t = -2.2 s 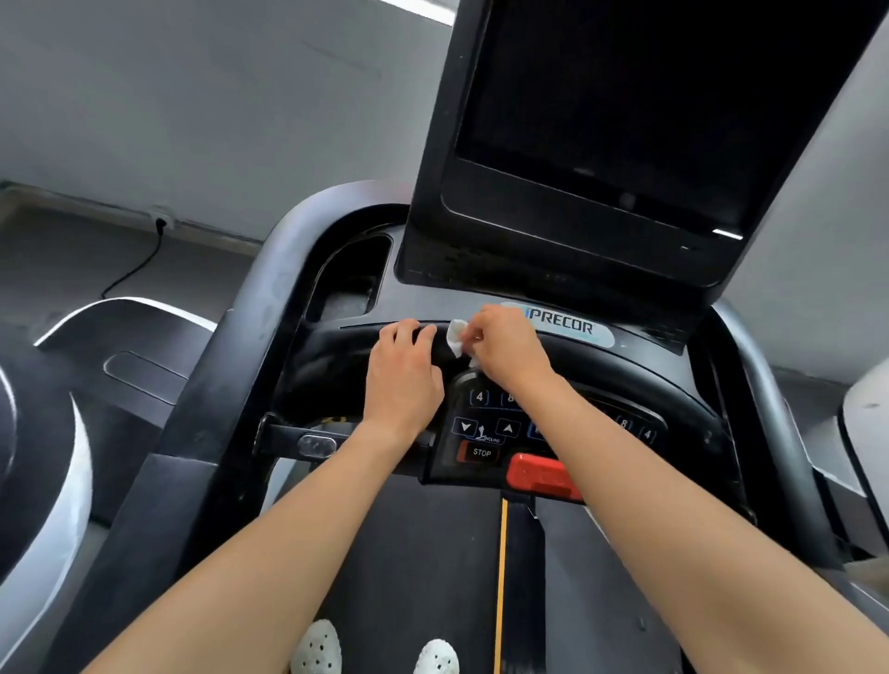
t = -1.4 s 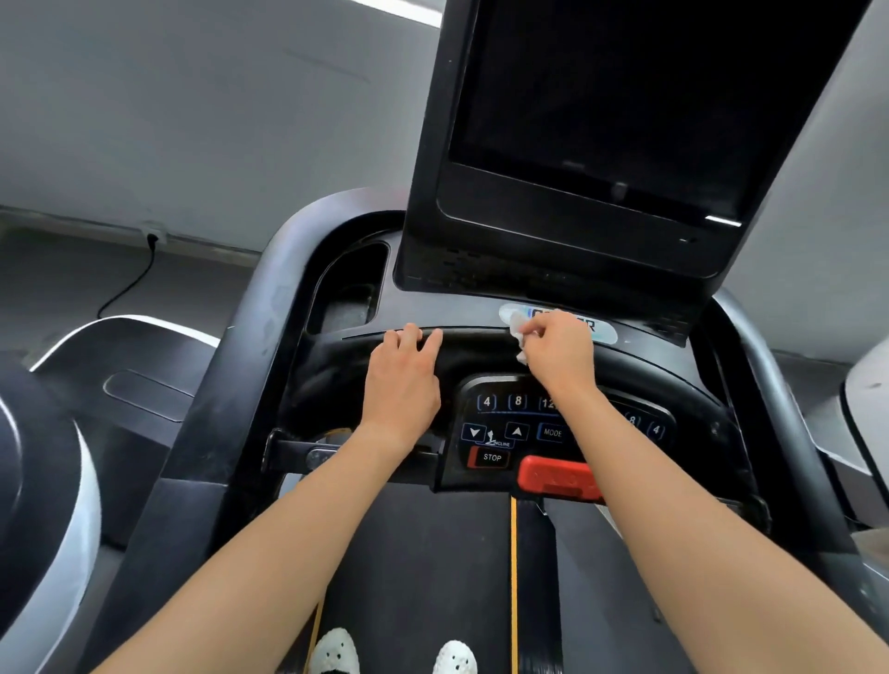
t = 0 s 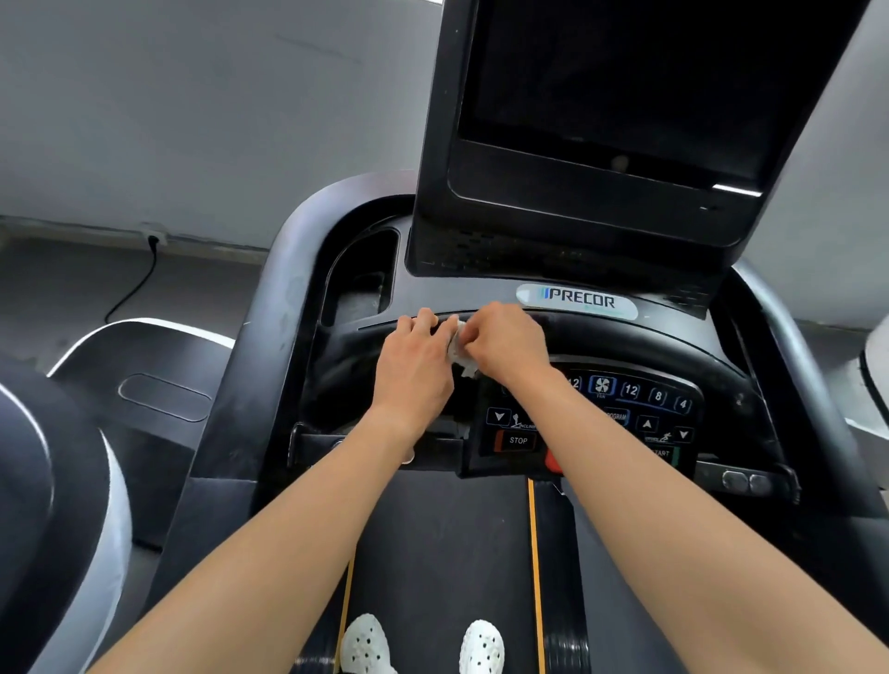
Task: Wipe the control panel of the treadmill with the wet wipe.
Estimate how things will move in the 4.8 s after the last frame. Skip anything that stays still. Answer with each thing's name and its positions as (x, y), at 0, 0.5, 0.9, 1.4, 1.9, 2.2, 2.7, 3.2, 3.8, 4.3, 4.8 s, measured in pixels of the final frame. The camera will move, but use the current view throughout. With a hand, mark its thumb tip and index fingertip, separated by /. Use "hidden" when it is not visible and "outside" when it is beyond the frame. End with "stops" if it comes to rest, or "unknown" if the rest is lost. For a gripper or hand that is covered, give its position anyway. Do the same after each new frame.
white wet wipe: (458, 346) (527, 322) (583, 316) (574, 317) (534, 313) (553, 314) (611, 322) (604, 327) (640, 324) (619, 298) (625, 301)
left hand: (438, 356)/(444, 320) (472, 335)/(458, 324) (526, 330)/(502, 322) (522, 355)/(508, 352) (533, 337)/(509, 326) (530, 338)/(508, 339) (537, 337)/(520, 336) (573, 338)/(559, 326) (608, 325)/(569, 348) (588, 327)/(573, 341) (592, 325)/(576, 333)
right hand: (469, 340)/(459, 348) (540, 317)/(530, 315) (603, 317)/(586, 320) (588, 318)/(589, 332) (549, 312)/(537, 313) (567, 309)/(558, 314) (624, 325)/(616, 327) (619, 335)/(603, 329) (649, 329)/(632, 334) (639, 322)/(617, 312) (645, 319)/(624, 311)

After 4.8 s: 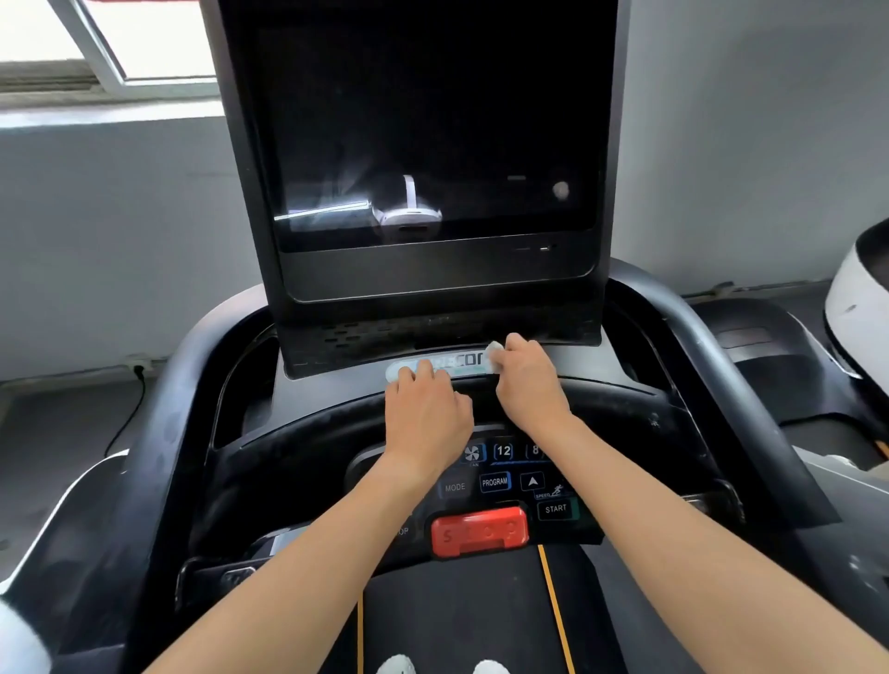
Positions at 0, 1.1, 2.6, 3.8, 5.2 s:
white wet wipe: (493, 354) (515, 359) (548, 367) (558, 347) (564, 371)
left hand: (451, 393)/(441, 403) (491, 386)/(485, 373) (502, 393)/(481, 368) (490, 383)/(483, 379) (509, 376)/(507, 366)
right hand: (515, 368)/(496, 364) (532, 366)/(515, 361) (569, 375)/(549, 377) (579, 367)/(557, 352) (582, 379)/(560, 374)

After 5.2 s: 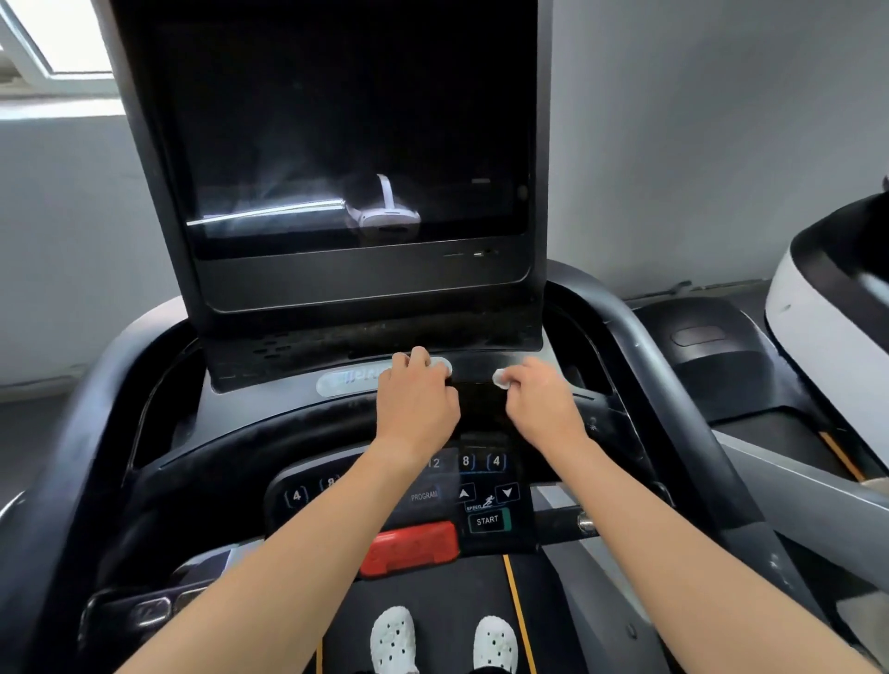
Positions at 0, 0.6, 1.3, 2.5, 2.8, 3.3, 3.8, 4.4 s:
white wet wipe: (500, 378) (495, 377) hidden (482, 346) (540, 348) (552, 356) (546, 343) (548, 351)
left hand: (441, 385)/(443, 374) (445, 387)/(449, 372) (448, 389)/(449, 379) (470, 385)/(467, 384) (466, 384)/(468, 380) (493, 381)/(482, 378) (535, 382)/(517, 355) (537, 381)/(517, 357)
right hand: (518, 385)/(497, 381) (519, 387)/(497, 380) (473, 384)/(451, 382) (498, 359)/(484, 349) (558, 362)/(542, 353) (567, 367)/(552, 357) (564, 349)/(548, 343) (563, 357)/(548, 353)

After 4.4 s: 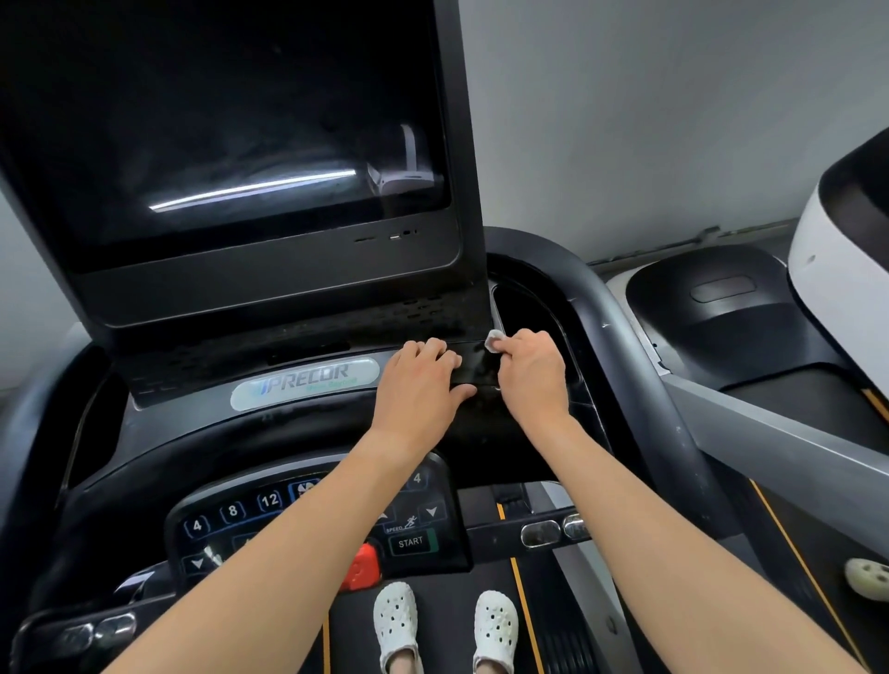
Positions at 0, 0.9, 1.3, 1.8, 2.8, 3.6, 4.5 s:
white wet wipe: (495, 341) (488, 349) (496, 365) (486, 359) (484, 351) (473, 384) (498, 395)
left hand: (474, 379)/(456, 350) (448, 390)/(438, 358) (432, 394)/(418, 360) (433, 396)/(421, 363) (430, 393)/(420, 365) (421, 401)/(420, 373) (421, 404)/(418, 372)
right hand: (510, 347)/(497, 342) (505, 357)/(494, 357) (521, 388)/(501, 379) (509, 375)/(484, 360) (502, 366)/(483, 356) (479, 395)/(467, 391) (489, 402)/(486, 399)

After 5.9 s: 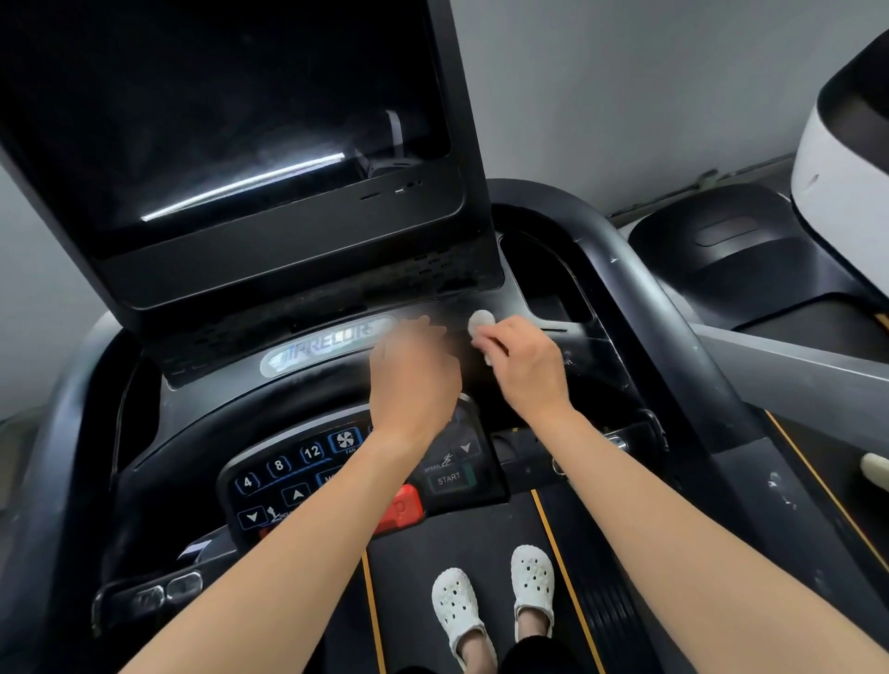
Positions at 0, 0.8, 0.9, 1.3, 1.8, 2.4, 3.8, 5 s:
white wet wipe: (481, 325) (491, 313) (485, 311) (493, 315) (543, 341) (522, 370) (511, 376) (545, 378)
left hand: (439, 352)/(438, 327) (440, 354)/(441, 326) (440, 354)/(440, 326) (440, 354)/(441, 327) (441, 355)/(441, 327) (447, 359)/(447, 341) (468, 381)/(464, 395) (496, 372)/(490, 339)
right hand: (482, 339)/(483, 337) (497, 310)/(489, 325) (490, 305)/(486, 324) (498, 319)/(495, 333) (544, 353)/(540, 358) (529, 378)/(522, 383) (520, 384)/(511, 389) (547, 381)/(541, 384)

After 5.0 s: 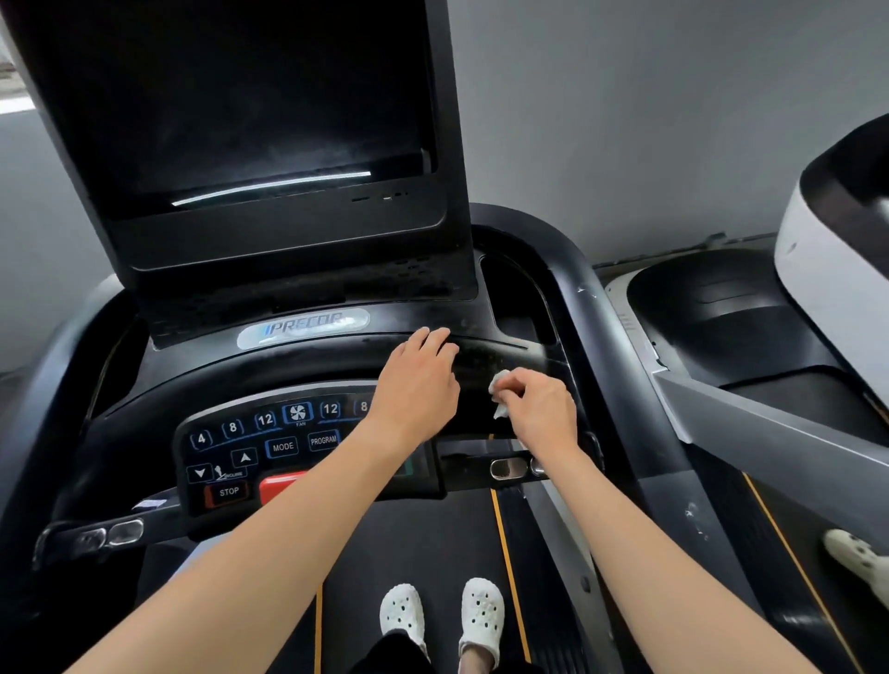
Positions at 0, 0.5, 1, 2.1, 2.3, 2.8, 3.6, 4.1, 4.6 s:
white wet wipe: (499, 388) (526, 394) (533, 359) (510, 347) (499, 325) (481, 309) (479, 262) (477, 250) (483, 247)
left hand: (450, 373)/(451, 343) (467, 380)/(473, 345) (473, 374)/(472, 346) (484, 371)/(471, 336) (483, 370)/(472, 335) (470, 327)/(446, 293) (478, 329)/(457, 288) (480, 329)/(469, 277) (479, 329)/(470, 274)
right hand: (501, 391)/(494, 393) (540, 402)/(524, 405) (545, 370)/(532, 378) (512, 354)/(504, 356) (504, 327)/(495, 331) (482, 312)/(475, 321) (487, 265)/(479, 263) (482, 252)/(474, 255) (490, 250)/(486, 261)

